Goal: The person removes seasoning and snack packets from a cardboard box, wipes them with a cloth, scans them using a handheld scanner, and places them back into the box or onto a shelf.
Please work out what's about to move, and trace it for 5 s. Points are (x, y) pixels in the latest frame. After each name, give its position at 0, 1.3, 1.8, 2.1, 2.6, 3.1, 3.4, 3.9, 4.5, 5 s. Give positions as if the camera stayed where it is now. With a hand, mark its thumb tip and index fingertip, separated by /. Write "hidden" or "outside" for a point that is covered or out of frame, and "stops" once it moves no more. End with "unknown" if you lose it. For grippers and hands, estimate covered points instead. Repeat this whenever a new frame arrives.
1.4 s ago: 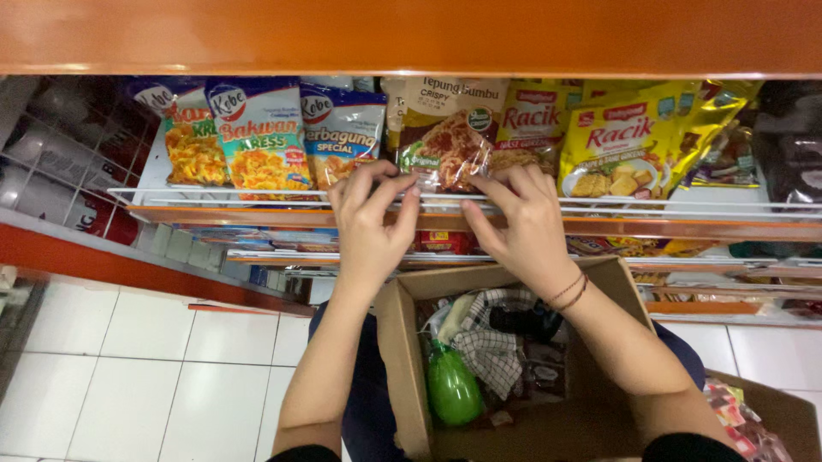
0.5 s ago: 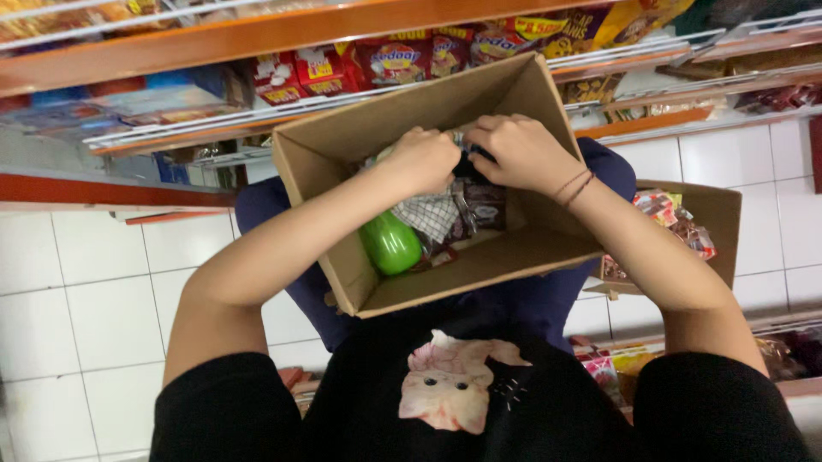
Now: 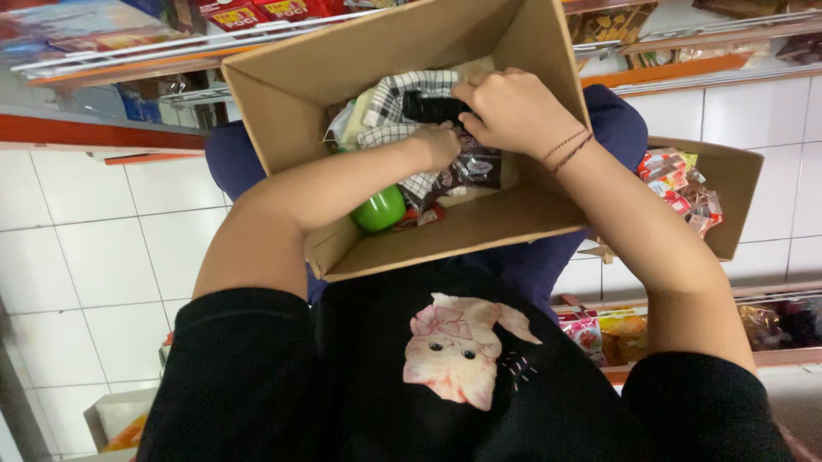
Finna Tepung Bumbu seasoning packet: hidden (456, 141) (467, 80) (493, 60) (547, 32) (536, 42) (546, 38) (534, 41) (515, 48) (503, 7)
pale green cloth: (356, 118) hidden hidden hidden hidden hidden (461, 135) outside (505, 9) (550, 0)
left hand: (447, 157)/(459, 145) (439, 144)/(439, 138) (451, 60)/(446, 52) (453, 26)/(460, 32) (457, 153)/(458, 150) (450, 154)/(443, 157) (454, 115)/(446, 111) (346, 26)/outside (517, 82)/(548, 10) (523, 125)/(569, 72)
right hand: (466, 117)/(466, 97) (460, 109)/(452, 80) (541, 18)/outside (503, 57)/(482, 43) (547, 35)/(534, 34) (546, 37)/(526, 34) (559, 36)/(541, 28) (557, 42)/(545, 4) (551, 15)/outside outside

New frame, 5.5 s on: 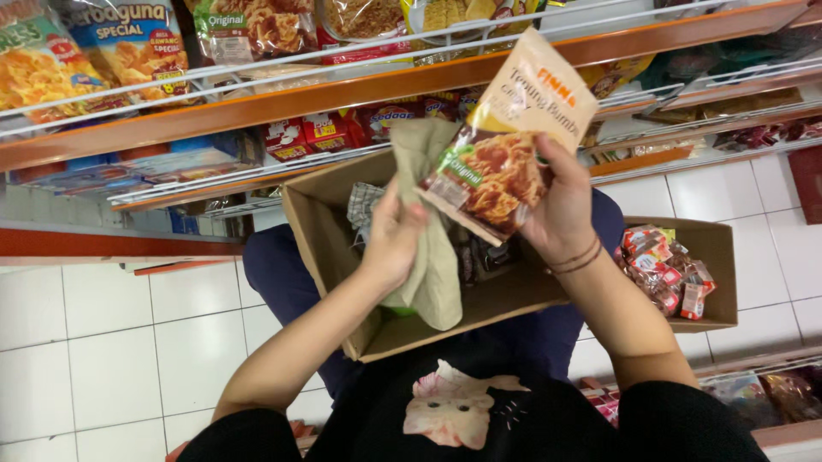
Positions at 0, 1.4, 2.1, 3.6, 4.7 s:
Finna Tepung Bumbu seasoning packet: (511, 139) (500, 202) (561, 161) (492, 145) (494, 157)
pale green cloth: (426, 218) (484, 153) (460, 256) hidden hidden
checkered cloth: (365, 209) (365, 209) (365, 209) (460, 205) (458, 248)
left hand: (436, 208)/(434, 167) (503, 204)/(511, 158) (478, 282)/(490, 261) (497, 254)/(520, 213) (455, 253)/(430, 183)
right hand: (544, 128)/(516, 104) (531, 166)/(477, 141) (609, 156)/(576, 128) (540, 159)/(477, 154) (489, 163)/(499, 128)

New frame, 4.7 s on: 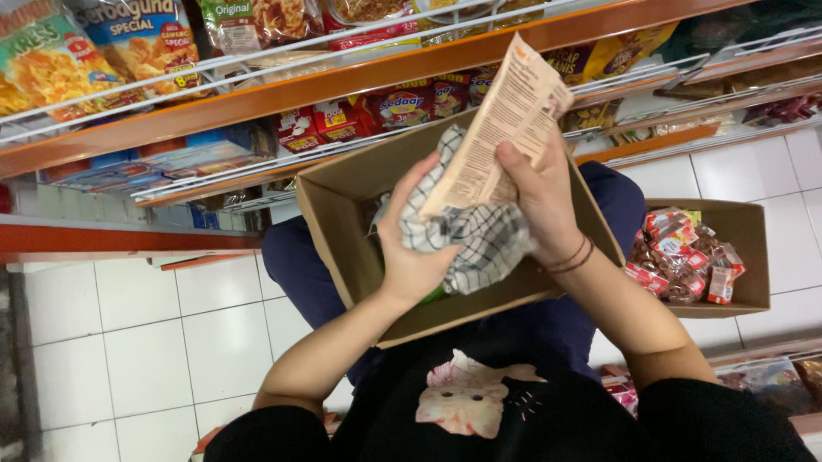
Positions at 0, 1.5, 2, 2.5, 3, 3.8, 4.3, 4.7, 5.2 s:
Finna Tepung Bumbu seasoning packet: (505, 135) (524, 147) (549, 163) (528, 166) (594, 140) (625, 130) (661, 105) (650, 114) (609, 142)
checkered cloth: (469, 228) (457, 194) (395, 224) (438, 249) stops
black handheld barcode scanner: (479, 200) (479, 200) (479, 200) (479, 200) (457, 183) (501, 154) (523, 207) (517, 218) (463, 223)
left hand: (467, 235)/(438, 164) (489, 235)/(525, 219) (434, 250)/(454, 221) (523, 221)/(520, 149) (502, 178)/(504, 179) (495, 193)/(482, 156) (522, 249)/(518, 228) (517, 258)/(516, 221) (446, 245)/(447, 212)
right hand: (500, 141)/(509, 104) (587, 130)/(521, 118) (619, 141)/(563, 118) (589, 172)/(571, 121) (612, 156)/(598, 134) (605, 164)/(624, 130) (626, 134)/(660, 92) (618, 139)/(646, 104) (575, 169)/(605, 144)

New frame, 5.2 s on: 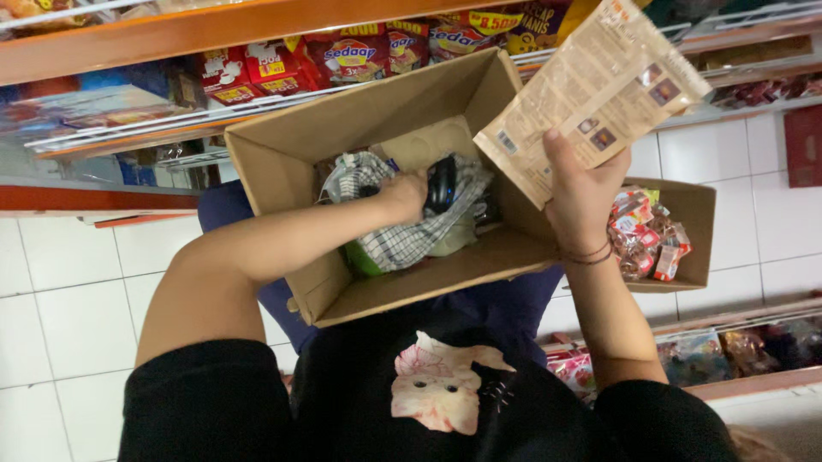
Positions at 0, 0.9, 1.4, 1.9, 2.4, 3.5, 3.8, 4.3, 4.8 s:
Finna Tepung Bumbu seasoning packet: (591, 103) (312, 35) outside outside outside outside outside outside hidden
black handheld barcode scanner: (434, 187) (418, 180) stops
left hand: (416, 210)/(418, 175) (321, 130)/(256, 30) outside outside outside outside outside outside (449, 115)/(443, 104)
right hand: (552, 132)/(586, 104) (364, 132)/(378, 1) outside outside outside outside outside outside (471, 125)/(467, 106)

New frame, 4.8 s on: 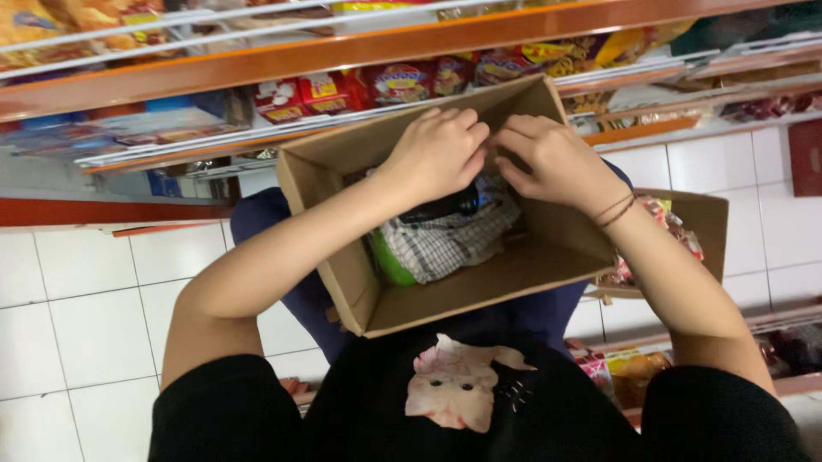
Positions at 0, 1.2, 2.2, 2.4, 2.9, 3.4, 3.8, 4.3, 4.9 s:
checkered cloth: (450, 239) (440, 222) stops
red ABC soy sauce pouch: hidden (438, 265) (416, 259) (432, 249) (457, 206) (460, 165) (431, 140) (409, 90) (426, 99)
large open cardboard box: (443, 212) (443, 212) (443, 212) (443, 212) (443, 212) (443, 212) (443, 212) (443, 212) (462, 243)
left hand: (481, 154)/(475, 143) (454, 213)/(463, 206) (433, 250)/(440, 245) (442, 235)/(453, 231) (492, 172)/(495, 171) (449, 159)/(437, 138) (409, 149)/(413, 116) (400, 119)/(379, 115) (407, 184)/(416, 169)
right hand: (503, 165)/(500, 148) (513, 172)/(513, 165) (508, 169)/(511, 164) (507, 184)/(499, 176) (484, 204)/(476, 176) (466, 188)/(457, 165) (461, 145)/(444, 119) (437, 91)/(442, 77) (460, 93)/(464, 86)

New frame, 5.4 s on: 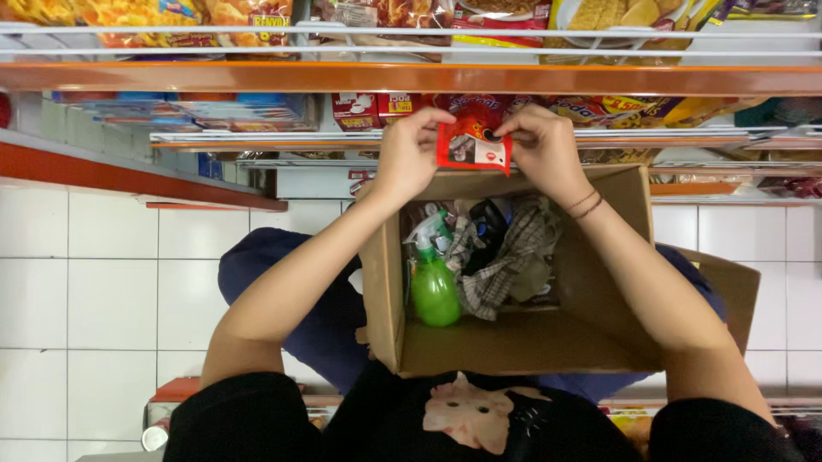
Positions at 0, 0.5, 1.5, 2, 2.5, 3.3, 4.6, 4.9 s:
red ABC soy sauce pouch: (474, 139) (480, 123) (485, 123) (477, 119) (476, 121) (437, 119) (451, 114) (451, 113)
left hand: (452, 146)/(452, 122) (460, 135)/(452, 117) (468, 134)/(449, 153) (462, 127)/(439, 151) (462, 129)/(448, 130) (414, 114)/(404, 126) (415, 152)/(408, 120) (420, 150)/(407, 116)
right hand: (506, 143)/(498, 132) (497, 126)/(502, 118) (498, 131)/(508, 135) (493, 129)/(502, 135) (494, 127)/(509, 136) (482, 147)/(483, 123) (462, 119)/(468, 108) (463, 117)/(470, 109)

